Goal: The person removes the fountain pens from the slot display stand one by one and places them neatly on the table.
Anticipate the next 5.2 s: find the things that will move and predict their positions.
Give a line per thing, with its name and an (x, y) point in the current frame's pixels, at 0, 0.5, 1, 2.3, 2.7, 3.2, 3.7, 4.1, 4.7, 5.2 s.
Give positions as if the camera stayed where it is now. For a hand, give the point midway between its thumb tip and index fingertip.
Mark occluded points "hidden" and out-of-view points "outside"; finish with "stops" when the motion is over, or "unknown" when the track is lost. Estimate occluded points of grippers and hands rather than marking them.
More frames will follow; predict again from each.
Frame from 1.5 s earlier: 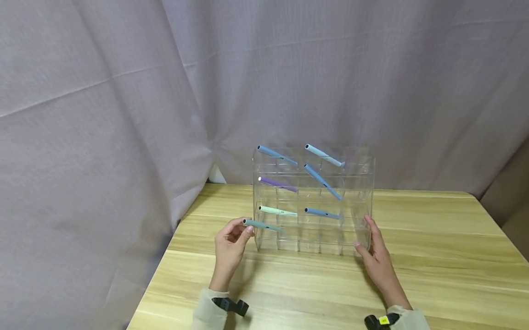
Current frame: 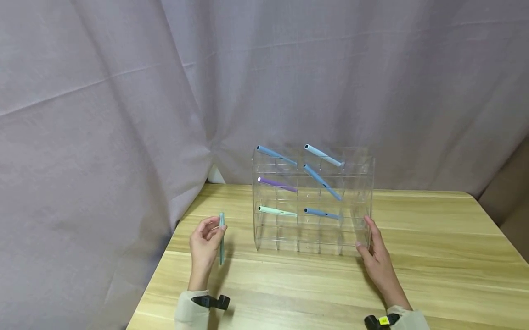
teal fountain pen: (222, 238) (229, 237) (230, 238) (229, 251) stops
mint green fountain pen: (278, 212) (278, 212) (278, 212) (278, 207) (279, 207) (282, 208) (244, 207) (216, 209) (202, 228) (206, 244)
left hand: (232, 222) (239, 232) (240, 235) (273, 208) (276, 202) (286, 201) (249, 195) (222, 192) (208, 214) (214, 231)

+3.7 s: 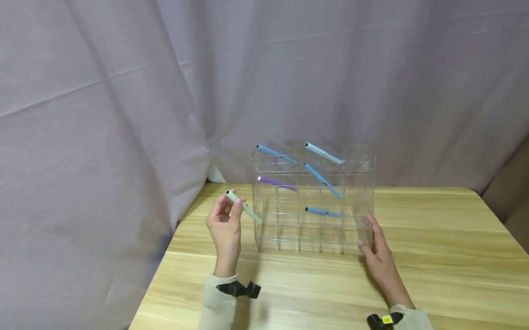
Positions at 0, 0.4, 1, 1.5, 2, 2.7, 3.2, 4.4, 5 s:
mint green fountain pen: (244, 207) (215, 209) (202, 228) (206, 244) (216, 238) (222, 239) (223, 238) (225, 242) (225, 242)
left hand: (249, 194) (221, 192) (208, 214) (214, 230) (226, 233) (233, 237) (232, 236) (271, 179) (273, 178)

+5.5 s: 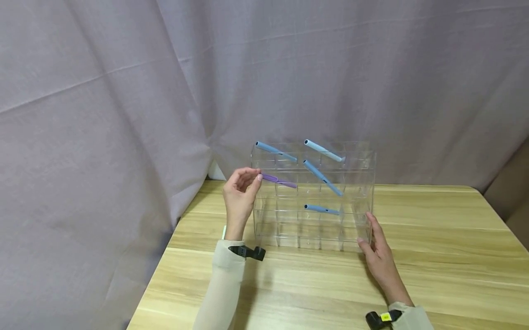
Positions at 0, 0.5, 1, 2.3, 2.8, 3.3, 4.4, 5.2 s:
purple fountain pen: (277, 181) (276, 179) (247, 185) (207, 233) (206, 242) (213, 233) hidden (215, 244)
left hand: (268, 173) (277, 173) (248, 175) (211, 215) (215, 225) (222, 228) (231, 216) (273, 202)

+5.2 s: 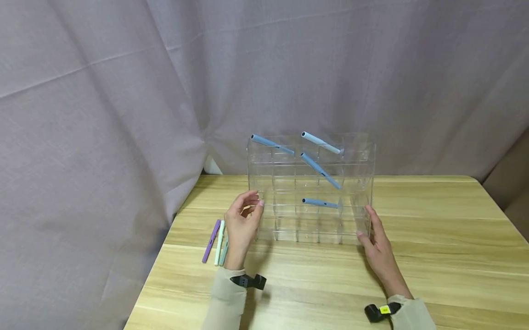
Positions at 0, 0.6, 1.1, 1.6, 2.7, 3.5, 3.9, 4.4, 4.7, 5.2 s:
blue fountain pen: (320, 203) (320, 203) (321, 203) (315, 201) (259, 203) (206, 230) (201, 233) (209, 227) (210, 226) (210, 234)
left hand: (270, 197) (313, 199) (321, 201) (316, 197) (262, 194) (213, 218) (211, 221) (217, 224) (218, 225) (218, 219)

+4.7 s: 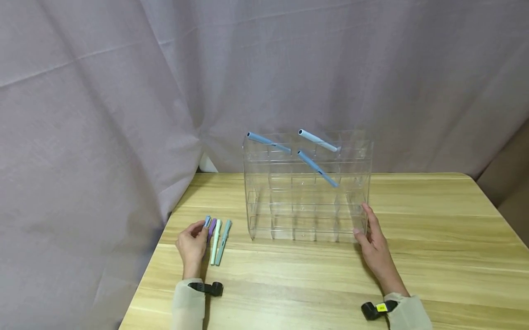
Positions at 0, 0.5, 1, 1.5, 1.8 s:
left hand: (214, 224) (214, 218) (231, 190) (250, 153) (257, 142)

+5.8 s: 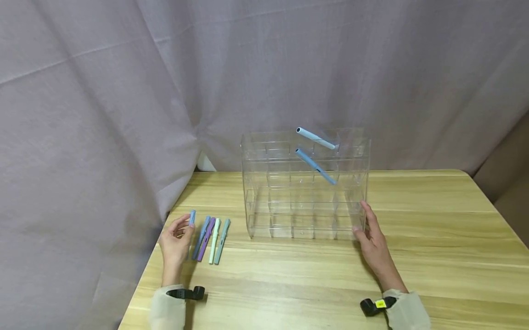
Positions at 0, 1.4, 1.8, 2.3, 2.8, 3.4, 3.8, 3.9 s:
blue fountain pen: (191, 225) hidden hidden (197, 238) stops
left hand: (201, 219) (210, 216) (217, 201) (241, 185) (288, 170) (309, 160) (316, 161) (318, 160)

